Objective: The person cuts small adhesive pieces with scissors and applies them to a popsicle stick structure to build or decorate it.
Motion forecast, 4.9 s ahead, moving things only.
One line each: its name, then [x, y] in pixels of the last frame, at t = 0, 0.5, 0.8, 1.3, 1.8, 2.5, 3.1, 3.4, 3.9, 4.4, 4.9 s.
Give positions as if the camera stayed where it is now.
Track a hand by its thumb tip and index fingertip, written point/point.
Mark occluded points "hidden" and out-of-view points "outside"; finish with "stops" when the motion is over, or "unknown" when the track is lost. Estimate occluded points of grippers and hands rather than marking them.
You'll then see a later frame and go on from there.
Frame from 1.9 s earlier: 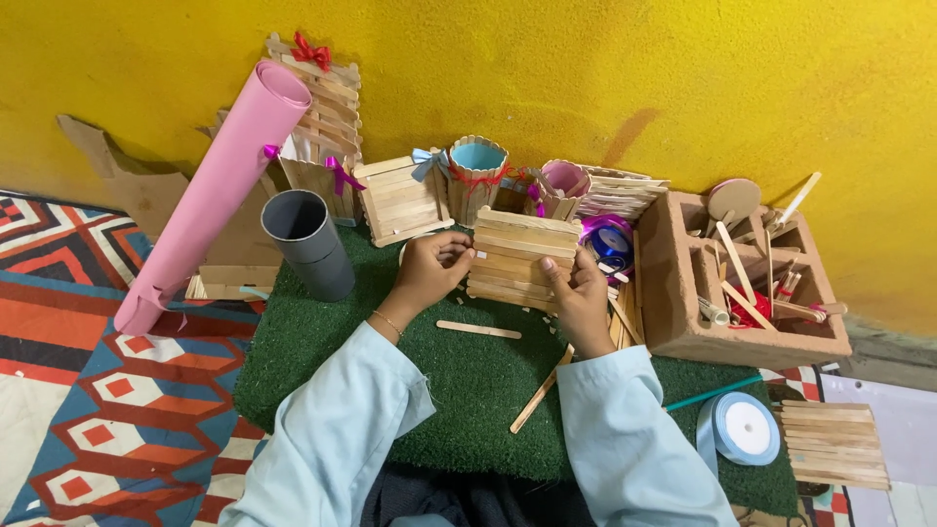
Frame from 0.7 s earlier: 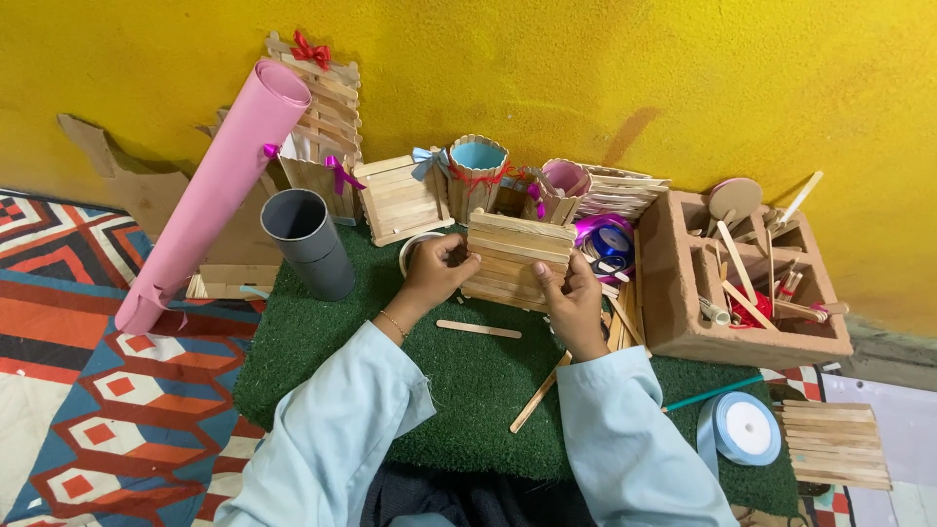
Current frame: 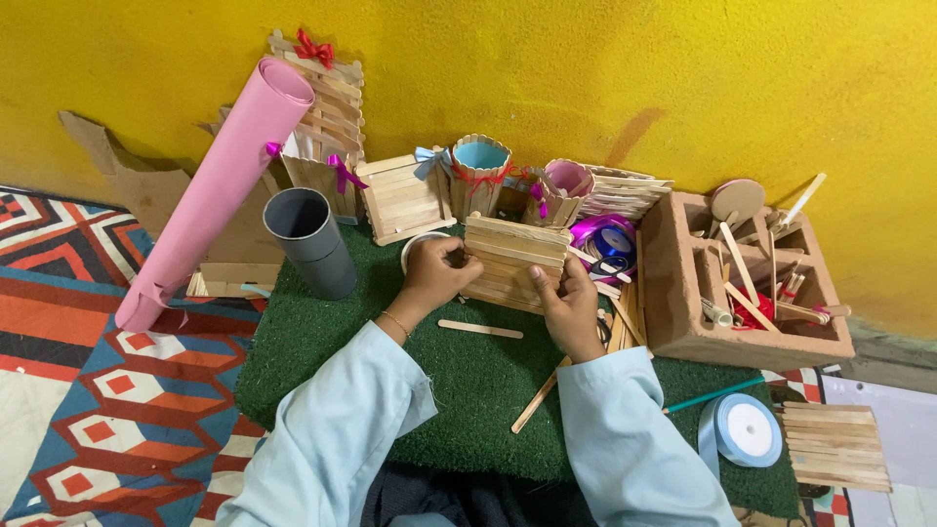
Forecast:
left hand: [473, 259]/[461, 264] [463, 255]/[461, 261] [463, 246]/[466, 237] [476, 252]/[474, 252] stops
right hand: [535, 273]/[544, 245] [534, 272]/[543, 245] [543, 267]/[555, 240] [536, 276]/[550, 255] [537, 275]/[551, 249] [523, 288]/[529, 284] [524, 282]/[532, 278] [522, 285]/[529, 278] stops

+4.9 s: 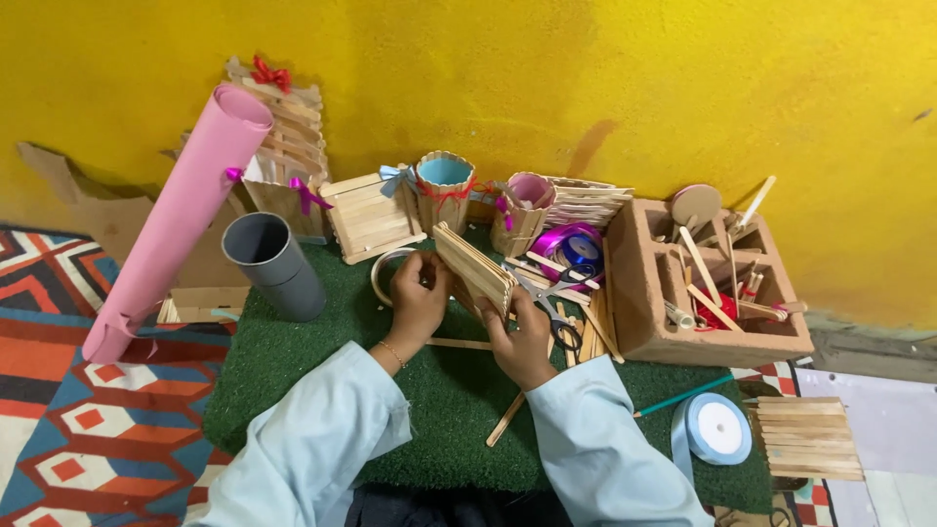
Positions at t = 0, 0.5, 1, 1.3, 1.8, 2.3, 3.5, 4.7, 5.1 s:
popsicle stick panel: [473, 272] [490, 270] [462, 302] [441, 317] [446, 321] stops
wooden popsicle stick: hidden hidden hidden hidden hidden hidden [593, 336] [591, 331] [619, 340]
left hand: [440, 264]/[442, 268] [431, 262]/[433, 262] [395, 247]/[395, 246] [394, 243]/[394, 245] [409, 265]/[409, 264] [410, 269]/[409, 264] [415, 273]/[414, 269] [423, 272]/[421, 269] [420, 261]/[418, 263]
right hand: [483, 301]/[495, 295] [510, 286]/[520, 264] [490, 298]/[503, 271] [479, 307]/[480, 282] [486, 307]/[498, 284] [571, 343]/[575, 315] [586, 355]/[595, 331] [634, 367]/[643, 363] [643, 369]/[641, 349]

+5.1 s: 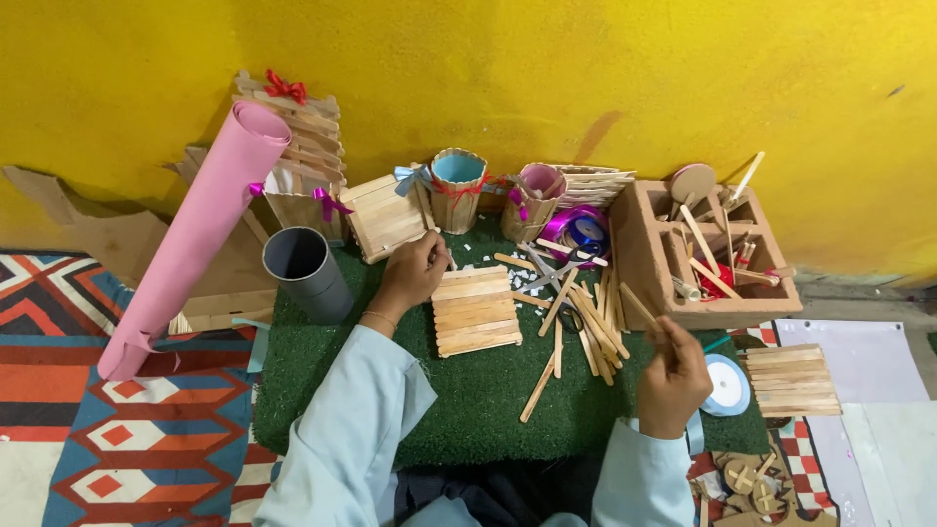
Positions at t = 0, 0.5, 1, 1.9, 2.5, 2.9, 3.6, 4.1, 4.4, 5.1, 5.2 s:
popsicle stick panel: [476, 310] [476, 310] [476, 310] [479, 303] [480, 302] [478, 301] [478, 286] [490, 262] [505, 255] stops
wooden popsicle stick: [643, 312] [475, 281] [476, 272] [471, 263] [470, 263] [468, 263] [477, 250] [495, 228] [511, 220] stops
left hand: [445, 253]/[442, 255] [455, 248]/[450, 252] [450, 248]/[456, 239] [457, 272]/[453, 261] [461, 296]/[457, 264] [457, 308]/[457, 262] [462, 295]/[469, 241] [461, 268]/[453, 206] [468, 260]/[466, 260] stops
right hand: [666, 336]/[664, 318] [515, 275]/[508, 260] [501, 298]/[497, 281] [498, 290]/[496, 279] [525, 277]/[525, 259] [520, 290]/[519, 284] [519, 283]/[518, 265] [530, 268]/[530, 251] [543, 257]/[544, 243] [541, 256]/[543, 251] [541, 258]/[544, 253]

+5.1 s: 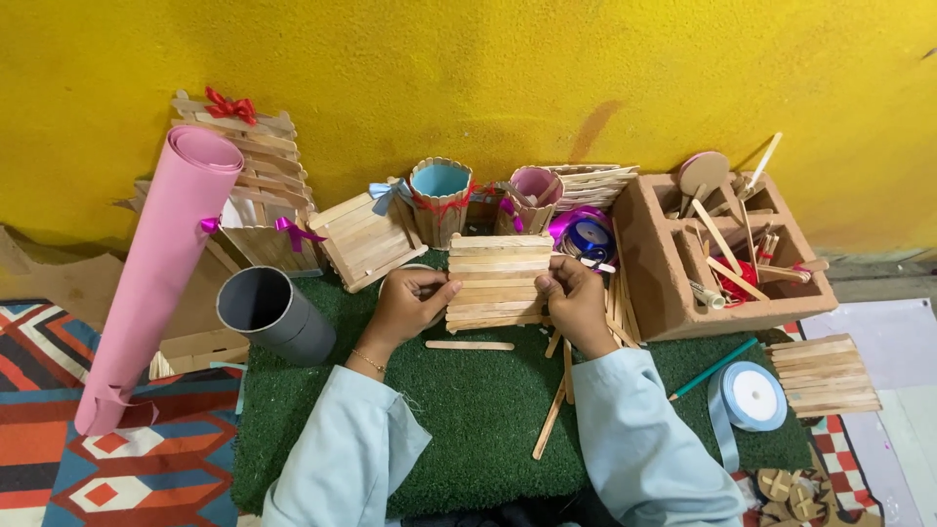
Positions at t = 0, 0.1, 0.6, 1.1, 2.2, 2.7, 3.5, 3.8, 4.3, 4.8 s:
popsicle stick panel: [498, 283] [499, 282] [517, 263] [505, 332] [465, 343] stops
black-handled scissors: [536, 274] [536, 274] [536, 274] [536, 274] [564, 303] [571, 294] [588, 289] [617, 272] [669, 266] [488, 290]
left hand: [455, 286]/[457, 287] [456, 287]/[458, 287] [443, 261]/[452, 262] [438, 315]/[445, 292] [433, 270]/[425, 247] [433, 272]/[429, 253] [433, 272]/[428, 251] [432, 270]/[428, 251] [435, 271]/[435, 256] [444, 278]/[444, 260]
right hand: [536, 276]/[537, 270] [535, 278]/[538, 272] [560, 263]/[560, 254] [546, 318]/[538, 308] [589, 328]/[577, 288] [587, 334]/[581, 283] [619, 315]/[603, 277] [643, 301]/[629, 262] [613, 275]/[667, 234] [493, 337]/[498, 291]

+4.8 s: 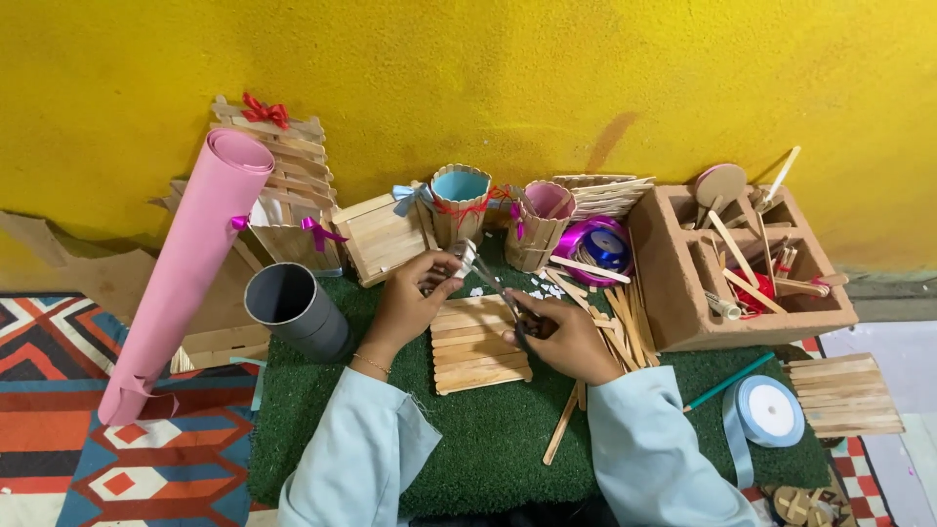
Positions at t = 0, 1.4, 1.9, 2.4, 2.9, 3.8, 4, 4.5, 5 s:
black-handled scissors: [502, 293] [500, 303] [498, 303] [497, 299] [499, 291] [509, 294] [510, 299] [522, 293] [551, 309]
white adhesive tape roll: [445, 271] [466, 270] [464, 267] [464, 267] [460, 266] [456, 286] [458, 278] stops
left hand: [460, 282]/[459, 264] [476, 292]/[470, 285] [470, 292]/[463, 285] [471, 290]/[465, 284] [470, 289]/[468, 283] [457, 278]/[453, 266] [477, 287]/[480, 270] [478, 279]/[478, 284] [464, 269]/[471, 272]
right hand: [506, 340]/[512, 295] [513, 341]/[508, 310] [511, 343]/[512, 333] [516, 338]/[511, 320] [525, 329]/[518, 302] [540, 328]/[536, 302] [536, 328]/[529, 297] [548, 319]/[535, 283] [580, 341]/[575, 289]

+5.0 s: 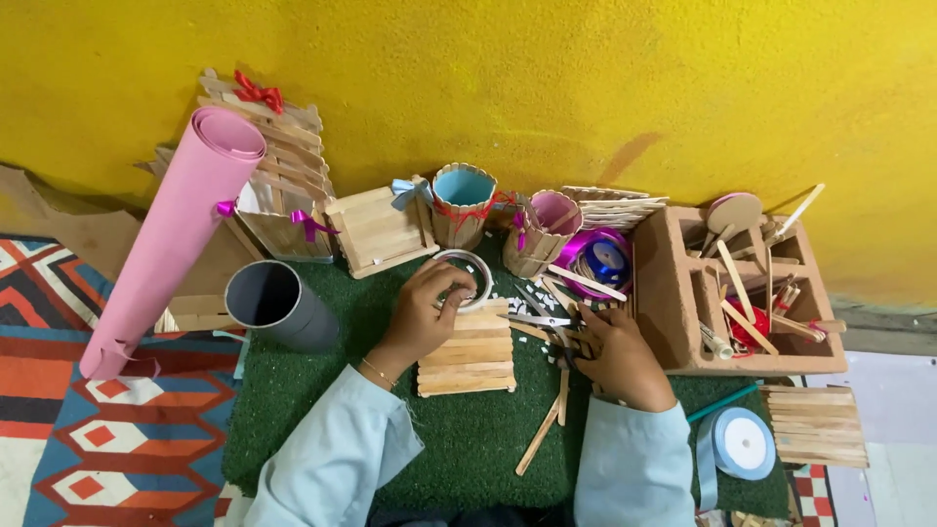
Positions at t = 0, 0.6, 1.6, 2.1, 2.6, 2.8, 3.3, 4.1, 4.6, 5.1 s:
popsicle stick panel: [466, 350] [466, 350] [466, 350] [465, 351] [525, 328] [528, 314] [512, 304] [503, 296] stops
small white adhesive piece: hidden hidden [490, 298] [555, 285] [628, 270] [643, 277] [605, 270] hidden hidden hidden
left hand: [471, 285]/[478, 289] [491, 332]/[501, 294] [493, 327]/[501, 286] [444, 290]/[446, 273] [443, 278]/[439, 255] [457, 282]/[455, 256] [473, 315]/[471, 317] [474, 314]/[475, 289] [472, 311]/[472, 275] [471, 315]/[475, 275]
right hand: [579, 363]/[580, 307] [512, 344]/[508, 330] [513, 343]/[511, 344] [499, 357]/[522, 295] [575, 322]/[637, 273] [589, 317]/[651, 280] [569, 315]/[611, 270] [564, 318]/[588, 288] [543, 327]/[542, 328] [534, 336]/[540, 333]

